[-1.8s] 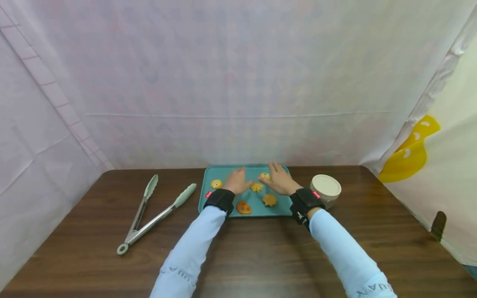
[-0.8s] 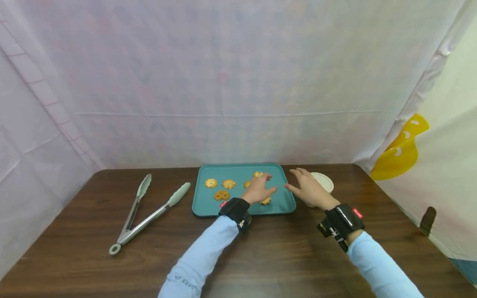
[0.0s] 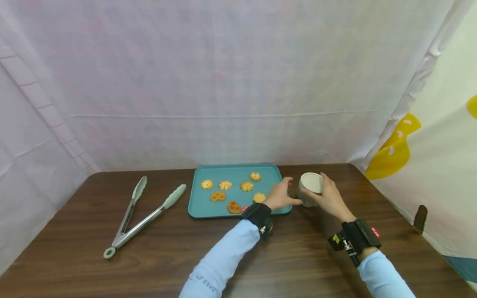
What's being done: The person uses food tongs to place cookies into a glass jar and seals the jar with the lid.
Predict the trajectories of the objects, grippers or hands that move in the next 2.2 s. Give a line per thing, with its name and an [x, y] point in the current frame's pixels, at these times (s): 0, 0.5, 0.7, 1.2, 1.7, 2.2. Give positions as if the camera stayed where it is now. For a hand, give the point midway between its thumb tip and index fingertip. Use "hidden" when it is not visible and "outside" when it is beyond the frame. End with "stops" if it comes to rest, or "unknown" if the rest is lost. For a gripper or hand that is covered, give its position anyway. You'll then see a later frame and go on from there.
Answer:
clear glass jar: [309, 198] [312, 197] [311, 197] [311, 196] [308, 197] [291, 206]
white round jar lid: [313, 183] [314, 183] [314, 184] [313, 183] [310, 183] [293, 191]
left hand: [294, 189] [299, 190] [302, 191] [301, 190] [298, 190] [286, 200]
right hand: [311, 180] [311, 186] [306, 188] [310, 189] [308, 189] [292, 197]

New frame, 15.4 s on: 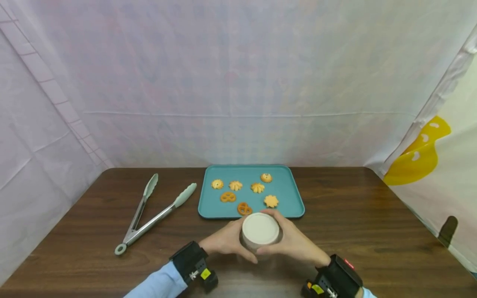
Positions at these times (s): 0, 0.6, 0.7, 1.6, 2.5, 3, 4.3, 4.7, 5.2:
white round jar lid: [261, 229] [265, 222] [271, 220] [308, 232] [316, 235] stops
left hand: [259, 236] [258, 235] [257, 237] [257, 240] [257, 240] [258, 240] [250, 238] [187, 203] [160, 210]
right hand: [257, 227] [262, 219] [267, 215] [303, 230] [312, 236] [302, 224] [258, 238] stops

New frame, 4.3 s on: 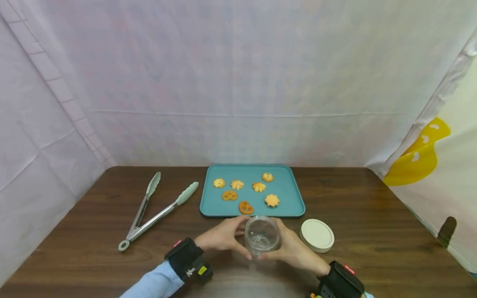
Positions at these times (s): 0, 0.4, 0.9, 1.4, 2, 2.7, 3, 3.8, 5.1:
metal tongs with mint tips: [154, 211] [154, 211] [154, 211] [155, 209] [163, 196] [192, 201] [195, 201] [193, 199] [193, 197]
left hand: [251, 236] [190, 201] [162, 208] [160, 211] [167, 196] [195, 203] [197, 203] [195, 201] [195, 199]

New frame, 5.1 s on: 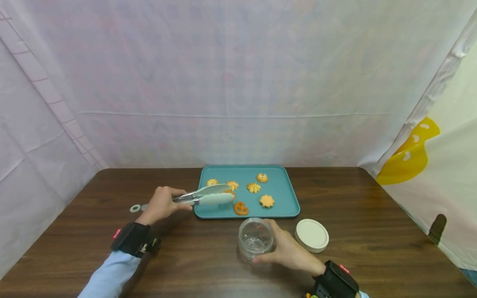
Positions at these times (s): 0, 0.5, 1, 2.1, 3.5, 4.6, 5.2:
metal tongs with mint tips: [187, 199] [199, 202] [211, 219] [212, 226] [192, 191] [200, 190] [198, 191]
brown pretzel-shaped cookie: [229, 195] [246, 202] [256, 228] [256, 240] stops
left hand: [189, 201] [199, 204] [207, 219] [208, 225] [193, 191] [201, 190] [201, 191]

